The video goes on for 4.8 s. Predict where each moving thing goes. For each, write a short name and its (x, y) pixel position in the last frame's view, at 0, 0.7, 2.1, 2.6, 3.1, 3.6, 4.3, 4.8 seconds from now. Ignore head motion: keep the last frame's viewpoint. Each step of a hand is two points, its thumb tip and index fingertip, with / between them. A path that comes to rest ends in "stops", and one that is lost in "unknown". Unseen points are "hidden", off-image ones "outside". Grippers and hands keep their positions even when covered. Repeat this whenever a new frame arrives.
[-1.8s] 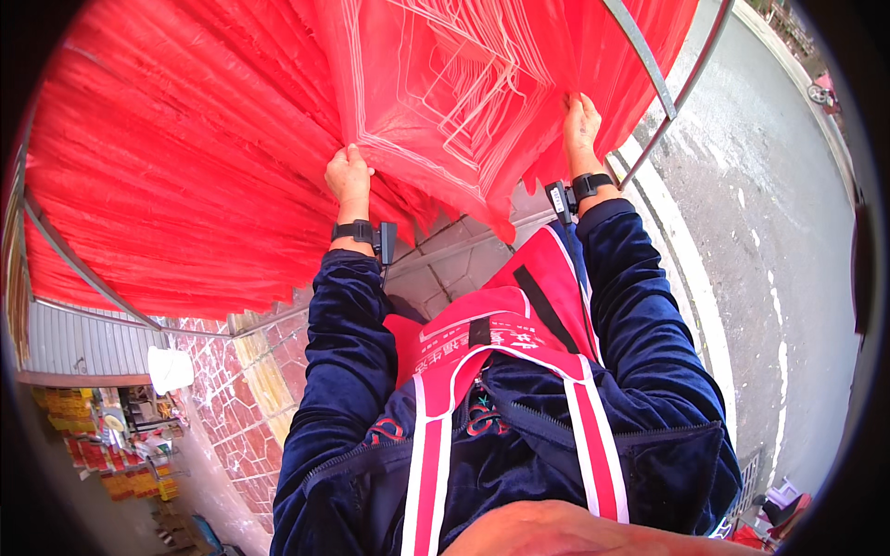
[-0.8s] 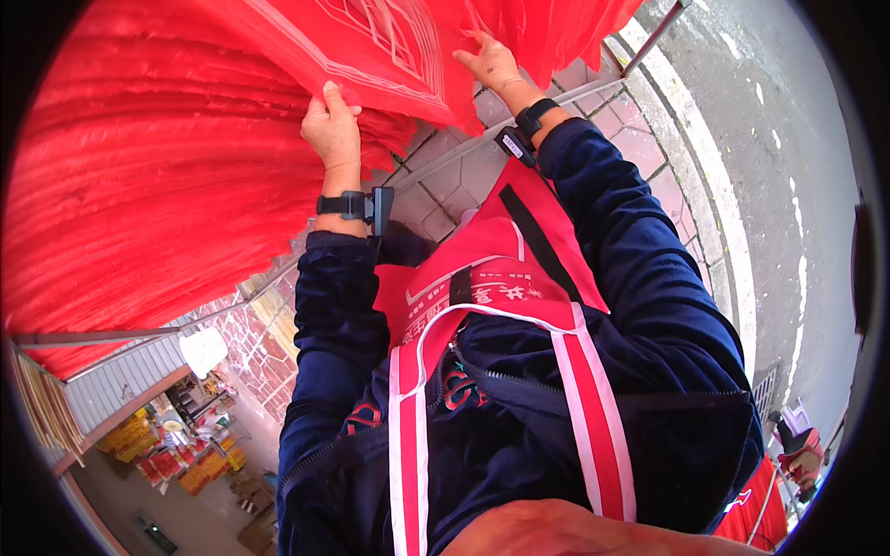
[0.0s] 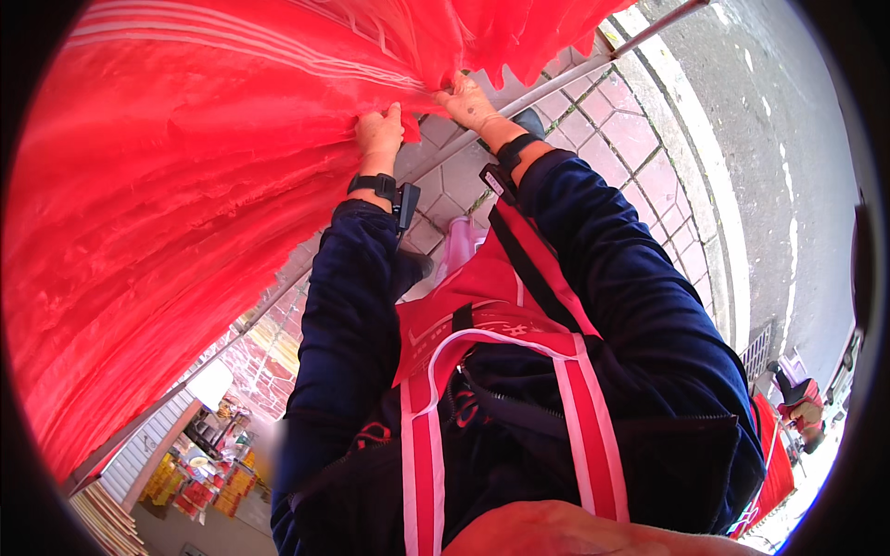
bundle of red sheets: (320, 42) (356, 69) (394, 109) (390, 115) (387, 127) (373, 121) outside hidden
left hand: (398, 104)/(392, 123) (368, 129)/(376, 147) (314, 195)/(326, 203) (304, 207)/(316, 215) (298, 222)/(309, 229) (296, 234)/(306, 242) (347, 200)/(345, 206) (58, 330)/(40, 297)
right hand: (431, 92)/(432, 77) (463, 69)/(455, 65) (552, 60)/(550, 50) (567, 65)/(564, 51) (589, 76)/(589, 58) (588, 75)/(587, 62) (476, 44)/(474, 39) unknown

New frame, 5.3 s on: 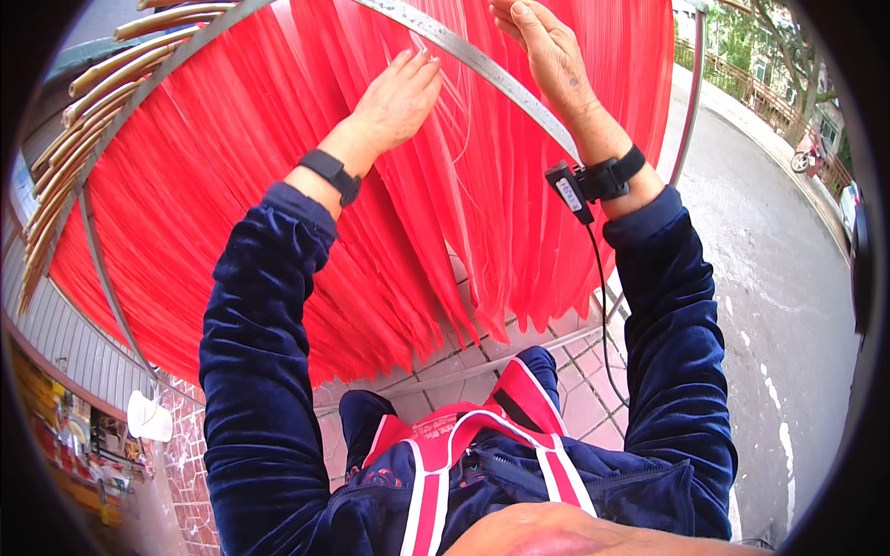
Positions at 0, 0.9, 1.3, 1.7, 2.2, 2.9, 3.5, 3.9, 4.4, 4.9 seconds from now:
bundle of red sheets: (459, 153) (444, 147) (431, 158) (434, 180) (437, 188) (441, 181) (449, 183) (422, 178) stops
bundle of red sheets: hidden hidden hidden hidden hidden hidden hidden (401, 225) (401, 225) (369, 154)
left hand: (423, 93)/(438, 70) (433, 84)/(414, 69) (385, 105)/(368, 81) (403, 113)/(410, 79) (419, 132)/(435, 108) unknown
right hand: (522, 6)/outside outside (493, 12)/(490, 5) (460, 111)/(432, 94) (416, 85)/(423, 74) (465, 81)/(475, 72) (480, 140)/(470, 129) (480, 168)/(472, 159) (395, 120)/(403, 109) (379, 78)/(392, 74)

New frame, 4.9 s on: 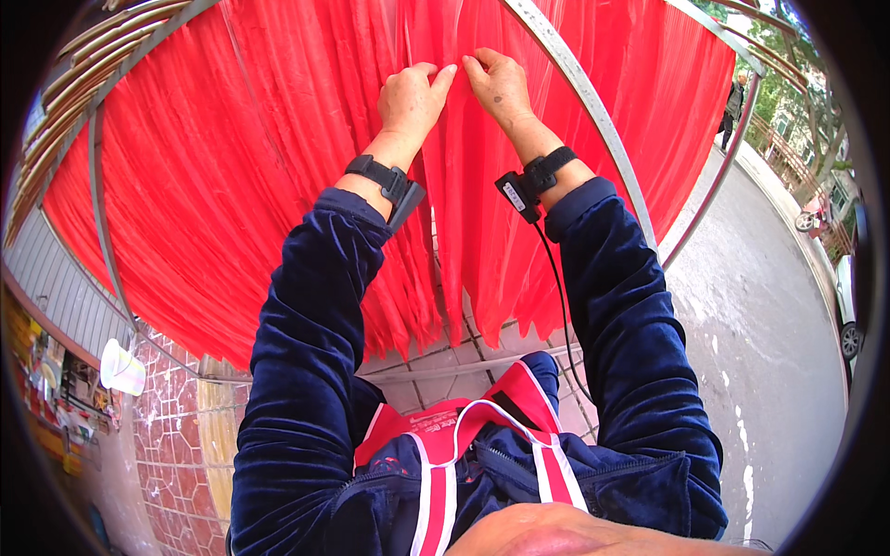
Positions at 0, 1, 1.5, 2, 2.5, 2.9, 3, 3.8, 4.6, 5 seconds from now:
bundle of red sheets: (438, 132) (451, 163) (451, 161) (462, 170) (461, 191) (449, 208) (448, 213) (456, 228) (467, 242) (457, 250)
left hand: (450, 68)/(432, 71) (449, 139)/(431, 146) (451, 176)/(442, 183) (392, 167)/(387, 179) (412, 182)/(405, 189) (445, 242)/(432, 249) (444, 248)/(431, 257) (417, 259)/(417, 261) (368, 255)/(370, 260) (387, 261)/(387, 266)
right hand: (464, 57)/(474, 57) (458, 151)/(469, 144) (460, 168)/(465, 170) (537, 159)/(537, 158) (508, 175)/(513, 175) (450, 233)/(460, 230) (450, 238)/(459, 236) (490, 261)/(490, 260) (548, 266)/(543, 267) (502, 281)/(510, 281)

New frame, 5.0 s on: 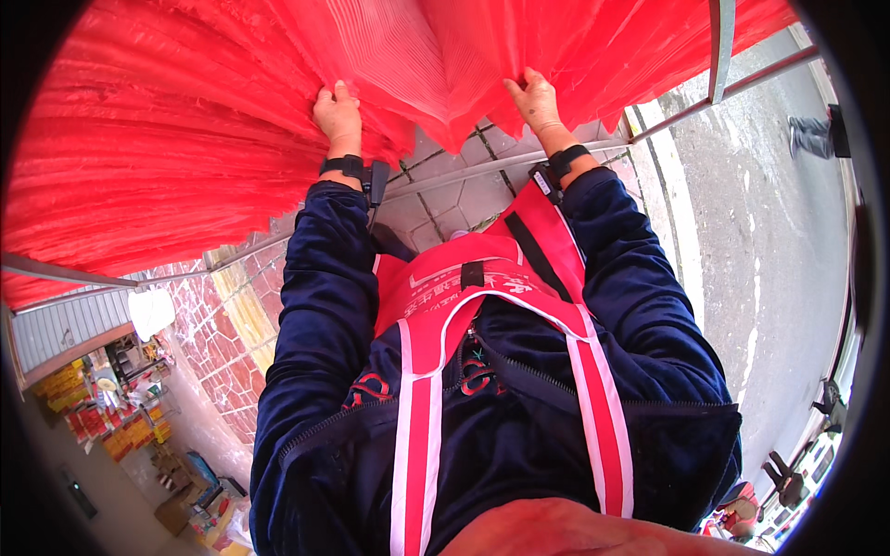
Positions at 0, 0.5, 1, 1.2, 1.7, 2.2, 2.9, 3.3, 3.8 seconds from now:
bundle of red sheets: (431, 49) (445, 44) (454, 27) (457, 27) (443, 37) (419, 35) hidden hidden hidden
left hand: (339, 82)/(342, 87) (400, 85)/(393, 86) (463, 105)/(454, 106) (432, 96)/(430, 101) (337, 115)/(345, 117) (363, 125)/(362, 139) (374, 50)/(358, 46) outside (302, 11)/(307, 7)
right hand: (507, 78)/(519, 77) (490, 84)/(489, 81) (483, 91)/(480, 89) (496, 90)/(493, 87) (576, 81)/(574, 76) (540, 103)/(536, 101) (406, 40)/(399, 24) outside outside

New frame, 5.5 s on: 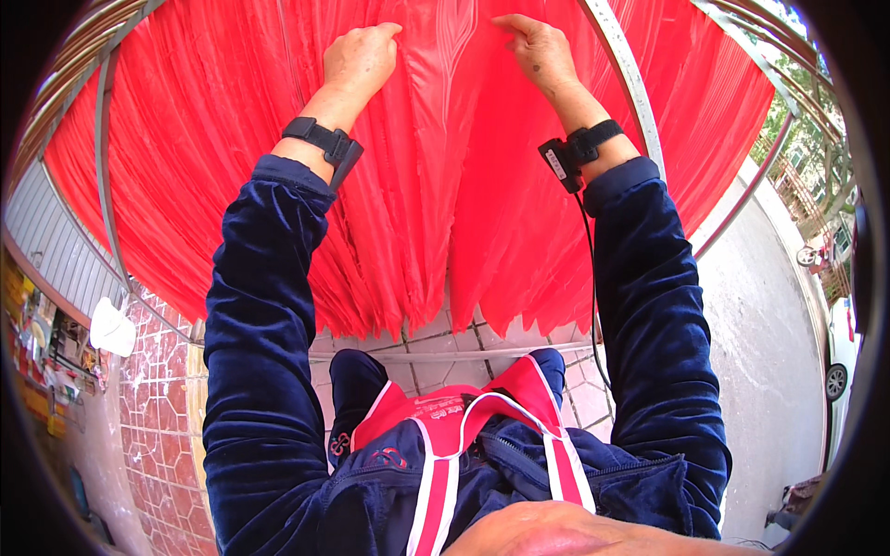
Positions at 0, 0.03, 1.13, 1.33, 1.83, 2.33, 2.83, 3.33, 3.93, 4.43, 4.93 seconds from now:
bundle of red sheets: (438, 118) (438, 118) (450, 134) (452, 133) (455, 132) (438, 146) (447, 156) (457, 130) (452, 135) (437, 152) (433, 159)
left hand: (390, 38)/(397, 26) (386, 38)/(393, 26) (416, 52)/(402, 57) (394, 47)/(382, 54) (400, 60)/(385, 64) (433, 125)/(420, 118) (449, 187)/(432, 172) (449, 150)/(438, 157) (389, 145)/(388, 151) (412, 159)/(414, 164) (429, 174)/(423, 177)
right hand: (514, 30)/(498, 18) (518, 31)/(502, 17) (495, 55)/(497, 63) (517, 52)/(518, 60) (520, 64)/(521, 67) (445, 126)/(467, 124) (468, 139)/(465, 140) (473, 147)/(470, 150) (512, 141)/(508, 143) (464, 156)/(466, 156) (440, 178)/(438, 179)

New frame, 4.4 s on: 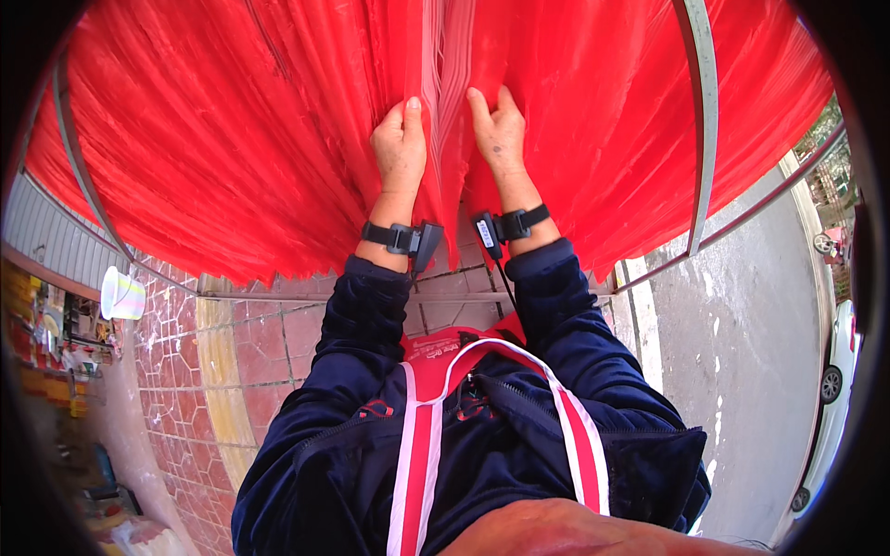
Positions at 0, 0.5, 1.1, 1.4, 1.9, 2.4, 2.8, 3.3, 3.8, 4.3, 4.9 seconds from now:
bundle of red sheets: (445, 90) (440, 97) (454, 111) (455, 117) (457, 113) (459, 100) (451, 95) (454, 58) (462, 43) (461, 39) (462, 87)
left hand: (413, 100)/(416, 104) (435, 116)/(428, 118) (413, 138)/(411, 144) (381, 138)/(381, 147) (351, 140)/(353, 145) (335, 142)/(340, 149) (373, 157)/(375, 164) (429, 22)/(415, 9) outside outside outside
right hand: (478, 95)/(481, 93) (449, 118)/(447, 119) (498, 123)/(490, 125) (530, 129)/(522, 129) (564, 139)/(556, 136) (585, 146)/(579, 142) (533, 154)/(526, 155) (471, 20)/(508, 26) outside outside (537, 75)/(553, 82)

